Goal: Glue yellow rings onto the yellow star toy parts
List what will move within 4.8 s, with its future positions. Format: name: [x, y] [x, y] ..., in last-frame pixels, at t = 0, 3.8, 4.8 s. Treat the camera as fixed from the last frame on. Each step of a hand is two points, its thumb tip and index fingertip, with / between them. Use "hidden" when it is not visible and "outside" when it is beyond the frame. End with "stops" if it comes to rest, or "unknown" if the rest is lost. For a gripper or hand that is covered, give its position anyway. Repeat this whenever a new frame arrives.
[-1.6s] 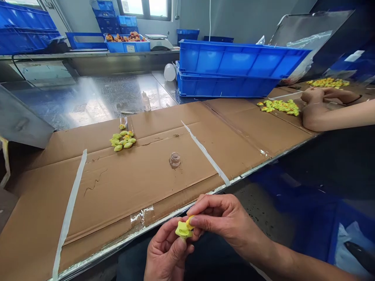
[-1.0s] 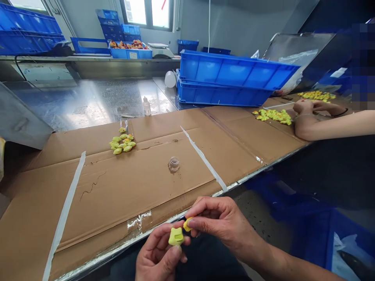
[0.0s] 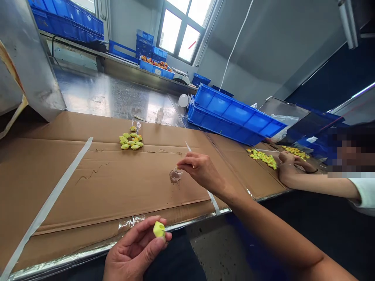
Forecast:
yellow star toy part: [159, 229] [161, 232] [162, 249]
yellow plastic ring: [179, 168] [191, 179] [162, 241]
left hand: [167, 235]/[160, 219] [168, 237]/[158, 223] [171, 256]/[157, 236]
right hand: [179, 166]/[178, 168] [190, 176]/[190, 177] [160, 241]/[161, 238]

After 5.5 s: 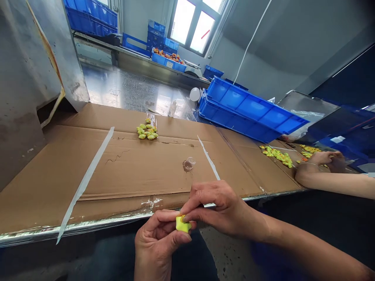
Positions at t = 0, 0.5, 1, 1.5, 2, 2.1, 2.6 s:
yellow star toy part: [182, 225] [176, 221] [175, 230] [176, 223] [180, 236] [179, 236] [176, 231]
yellow plastic ring: [183, 218] [179, 212] [182, 220] [183, 213] [187, 225] [187, 225] [181, 218]
left hand: [194, 230]/[181, 217] [181, 225]/[175, 210] [172, 231]/[179, 219] [187, 230]/[170, 214] [187, 241]/[182, 227] [181, 239]/[177, 226] [187, 240]/[177, 224]
right hand: [183, 215]/[181, 219] [188, 195]/[176, 186] [197, 220]/[186, 218] [212, 219]/[204, 210] [206, 238]/[193, 233] [207, 238]/[193, 233] [200, 235]/[189, 223]

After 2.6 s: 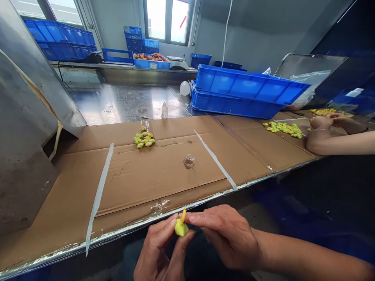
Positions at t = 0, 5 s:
left hand: [192, 234]/[180, 222] [146, 164]/[146, 160]

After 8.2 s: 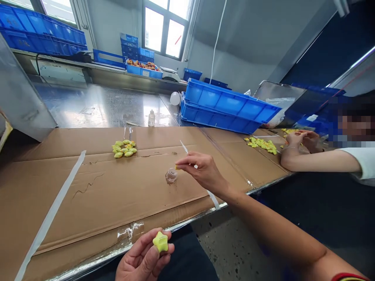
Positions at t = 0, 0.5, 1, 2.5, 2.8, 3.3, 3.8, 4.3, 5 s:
yellow star toy part: hidden hidden hidden [159, 245] [159, 246] [163, 234] [168, 236] [165, 240] [165, 244]
yellow plastic ring: [177, 167] [172, 168] [172, 172] [173, 171] [177, 171] [178, 171] [167, 224] [164, 232] [163, 239]
right hand: [178, 165]/[176, 167] [173, 166]/[172, 169] [173, 167]/[172, 170] [174, 167]/[172, 171] [177, 166]/[176, 169] [177, 166]/[179, 168] [166, 219]/[167, 218] [162, 227]/[162, 227] [160, 238]/[163, 240]

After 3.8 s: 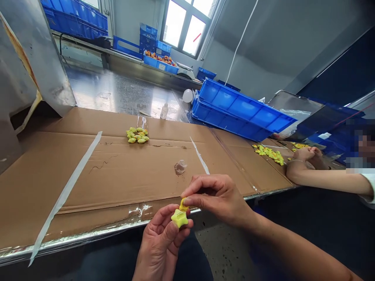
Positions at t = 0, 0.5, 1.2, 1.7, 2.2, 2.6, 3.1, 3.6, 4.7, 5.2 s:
yellow star toy part: [179, 218] [177, 221] [176, 224] [175, 228] [171, 229] [175, 241] [174, 237] [174, 239] [168, 245] [164, 233]
yellow plastic ring: [183, 205] [179, 212] [178, 218] [177, 219] [174, 218] [180, 229] [180, 225] [179, 227] [170, 230] [162, 220]
left hand: [182, 218]/[177, 206] [180, 221]/[175, 207] [177, 223]/[174, 212] [177, 225]/[174, 213] [169, 225]/[174, 213] [171, 236]/[174, 225] [182, 240]/[168, 226] [182, 245]/[170, 233] [182, 251]/[168, 237] [170, 237]/[158, 222]
right hand: [182, 200]/[183, 200] [177, 207]/[177, 207] [176, 217]/[178, 219] [178, 225]/[173, 215] [186, 205]/[178, 197] [194, 224]/[185, 216] [203, 238]/[189, 230] [200, 245]/[187, 235] [190, 256]/[178, 240] [194, 243]/[188, 227]

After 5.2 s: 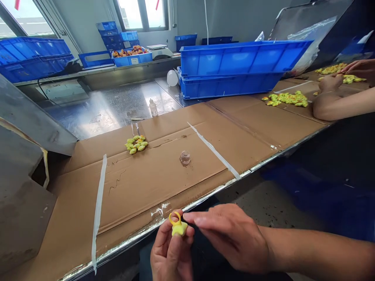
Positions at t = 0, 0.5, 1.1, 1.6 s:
yellow star toy part: [179, 229] [187, 241] [186, 229] [185, 231]
yellow plastic ring: [175, 219] [184, 229] [181, 225] [178, 229]
left hand: [184, 233]/[173, 220] [190, 243]/[182, 226] [186, 237]/[175, 223] [185, 236]/[175, 225]
right hand: [207, 233]/[192, 224] [200, 230]/[191, 213] [202, 216]/[191, 203] [201, 225]/[190, 213]

